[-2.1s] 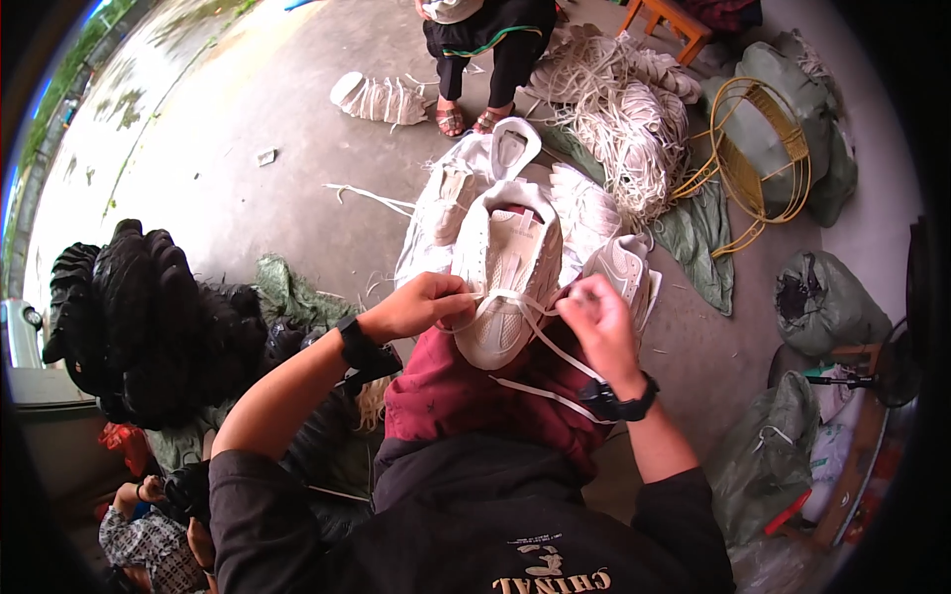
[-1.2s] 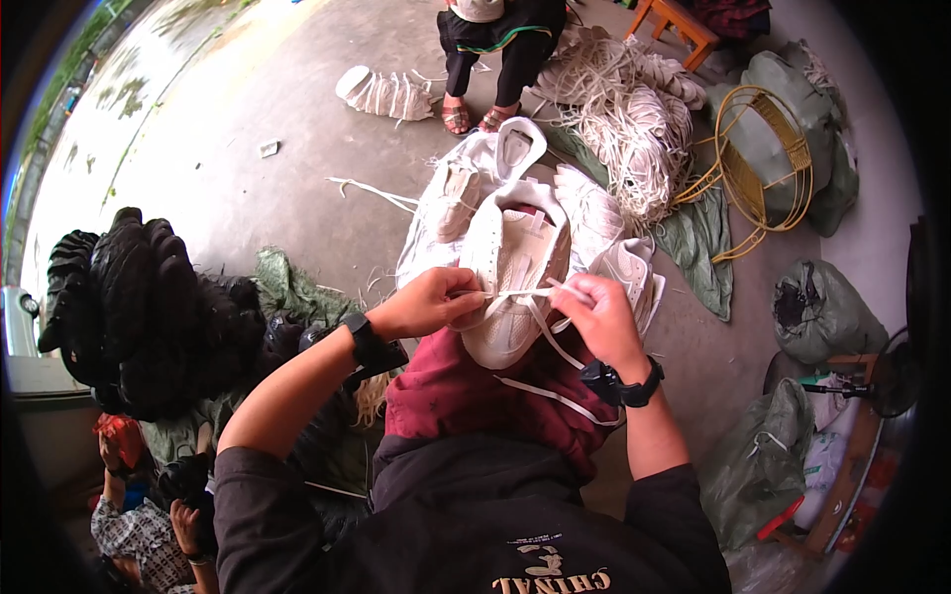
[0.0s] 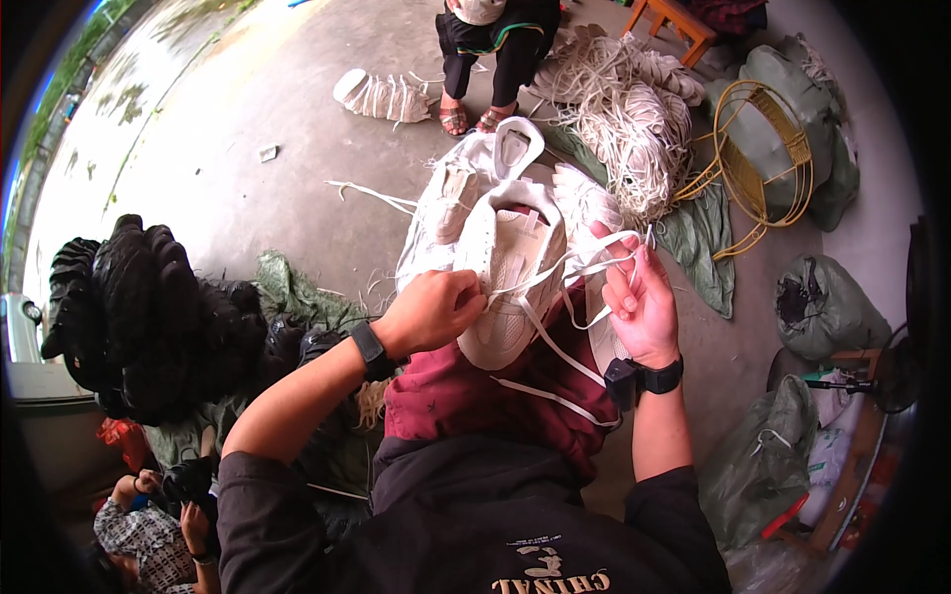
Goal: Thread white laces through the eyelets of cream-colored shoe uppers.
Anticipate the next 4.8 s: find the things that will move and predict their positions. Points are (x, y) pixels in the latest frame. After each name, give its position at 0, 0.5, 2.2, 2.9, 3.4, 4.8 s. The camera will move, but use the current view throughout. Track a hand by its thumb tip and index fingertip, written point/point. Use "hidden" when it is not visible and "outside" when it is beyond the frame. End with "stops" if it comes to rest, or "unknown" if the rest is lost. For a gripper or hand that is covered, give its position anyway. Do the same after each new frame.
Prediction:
cream shoe upper: (510, 273) (511, 275) (512, 273) (521, 271) (515, 271) (532, 254)
white shoelace: (544, 276) (547, 279) (531, 273) (545, 275) (544, 270) (542, 338)
left hand: (483, 298)/(473, 298) (480, 290)/(480, 308) (510, 311)/(475, 306) (520, 309)/(485, 302) (510, 288)/(485, 300) (539, 307)/(544, 300)
right hand: (650, 248)/(632, 237) (648, 243)/(637, 205) (610, 228)/(604, 250) (637, 234)/(640, 263) (615, 258)/(600, 255) (551, 388)/(542, 373)

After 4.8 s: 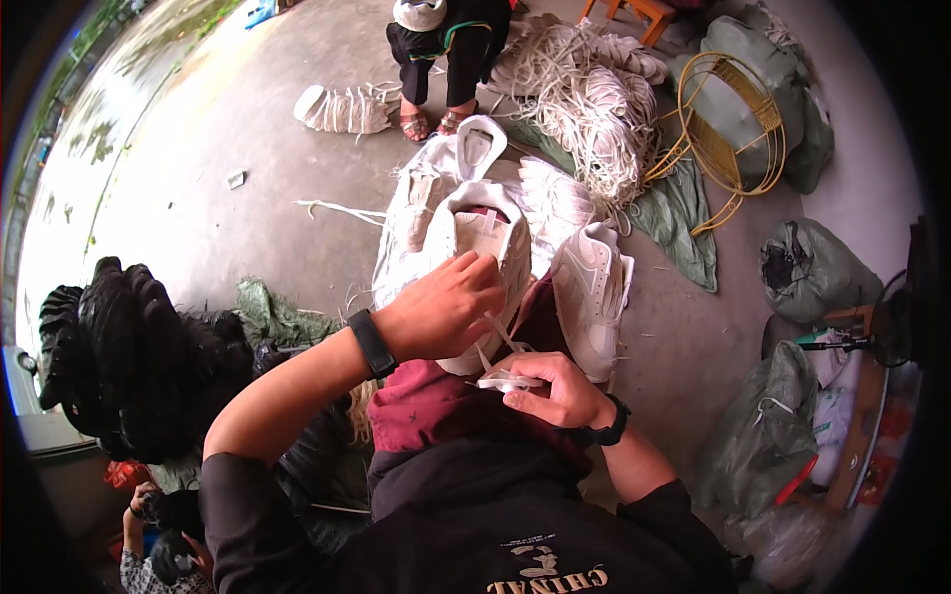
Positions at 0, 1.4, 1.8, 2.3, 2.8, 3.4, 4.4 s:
cream shoe upper: (481, 261) (497, 272) (497, 272) (480, 273) (481, 275) (484, 273) (447, 295)
white shoelace: (498, 349) (500, 277) (498, 293) (508, 309) (510, 331) (478, 296) (295, 273)
left hand: (492, 317)/(495, 309) (177, 132)/(196, 109) (287, 217)/(285, 182) (415, 272)/(432, 282) (446, 298)/(436, 287) (424, 271)/(423, 255) (67, 249)/(69, 255)
right hand: (513, 399)/(503, 384) (551, 386)/(535, 367) (651, 339)/(637, 347) (663, 343)/(651, 349) (647, 397)/(636, 405) (548, 306)/(576, 256) (471, 316)/(518, 254)

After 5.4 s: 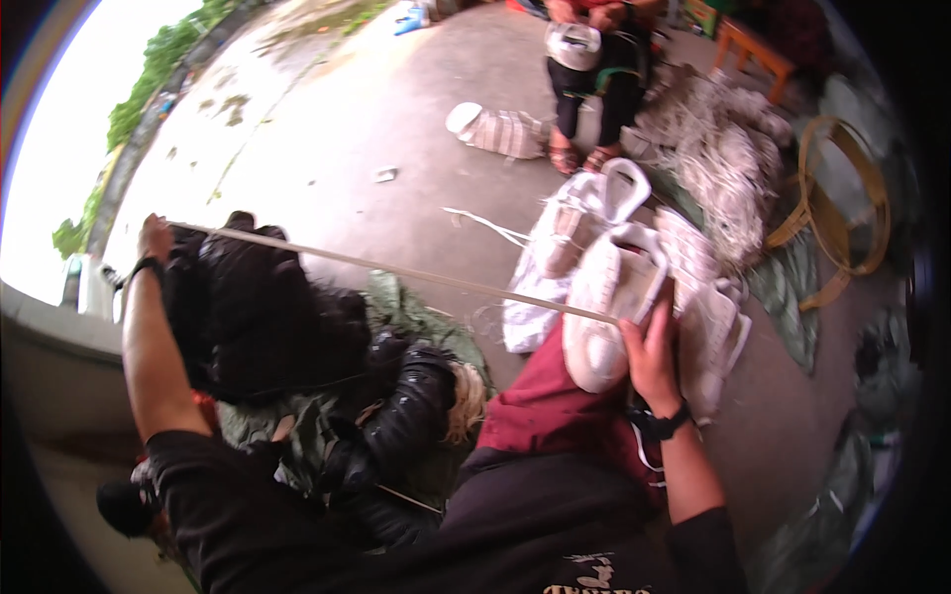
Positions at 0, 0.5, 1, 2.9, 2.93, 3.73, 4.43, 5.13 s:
cream shoe upper: (614, 304) (626, 297) (633, 292) (644, 292) (645, 292) (639, 290) stops
white shoelace: (453, 282) (500, 274) (654, 341) (667, 327) (667, 327) (633, 338) (632, 351) (632, 351)
left hand: (150, 216)/(151, 218) (164, 155)/(163, 155) (547, 261)/(554, 262) (608, 298)/(609, 290) (608, 294)/(609, 286) (616, 295)/(611, 296) (622, 291)/(645, 270) (614, 298)/(619, 293)
right hand: (627, 320)/(668, 278) (636, 314)/(632, 311) (644, 462)/(654, 447) (637, 392)/(636, 383) (633, 389)/(632, 380) (646, 307)/(684, 273) (639, 302)/(679, 276) (641, 302)/(677, 276)

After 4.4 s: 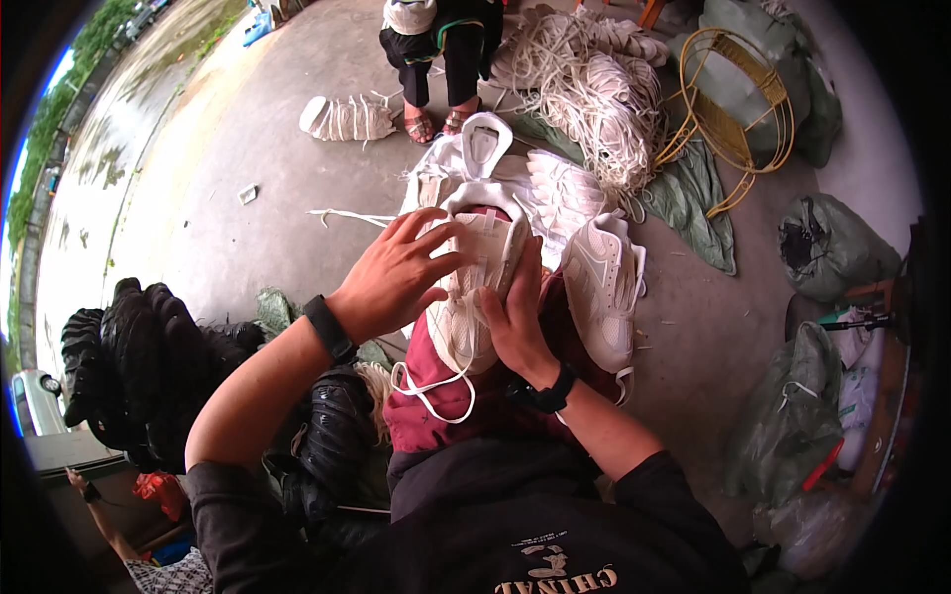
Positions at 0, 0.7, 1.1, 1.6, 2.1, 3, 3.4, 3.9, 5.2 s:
white shoelace: (468, 364) (468, 364) (452, 386) (454, 391) (461, 393) (474, 393) (469, 392) (445, 382) (522, 290)
left hand: (449, 287)/(470, 253) (445, 295)/(451, 286) (456, 288)/(442, 278) (452, 298)/(445, 282) (460, 297)/(453, 276) (471, 275)/(464, 274) (497, 248)/(492, 248) (493, 252)/(494, 247) (469, 280)/(467, 263)

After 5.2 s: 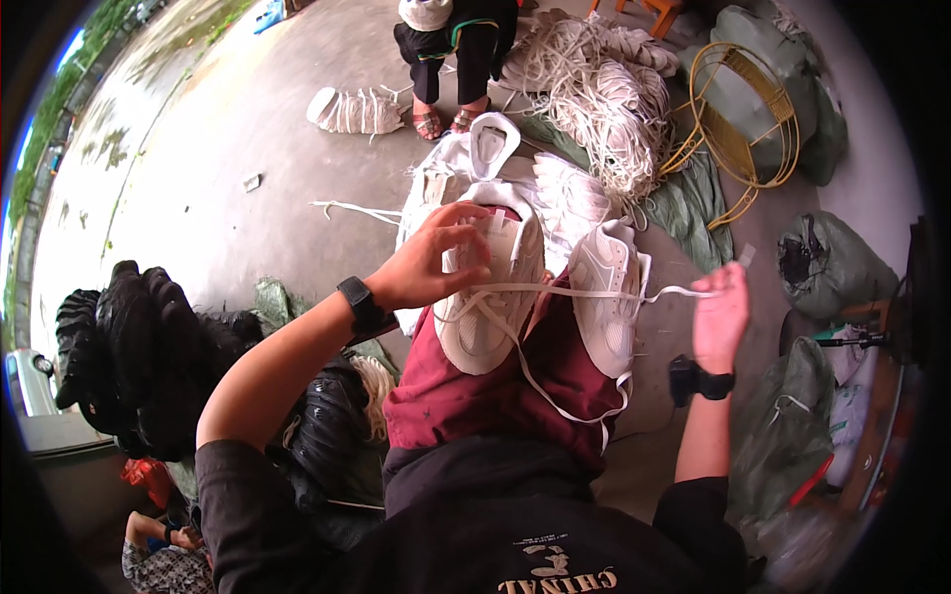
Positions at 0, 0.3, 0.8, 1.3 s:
white shoelace: (535, 290) (527, 290) (516, 287) (537, 272)
left hand: (488, 276)/(487, 259) (493, 298)/(487, 280) (473, 283)/(472, 278) (487, 292)/(491, 264)
right hand: (745, 271)/(735, 265) (550, 293)/(564, 280) (562, 283)/(558, 295) (664, 238)/(652, 252)

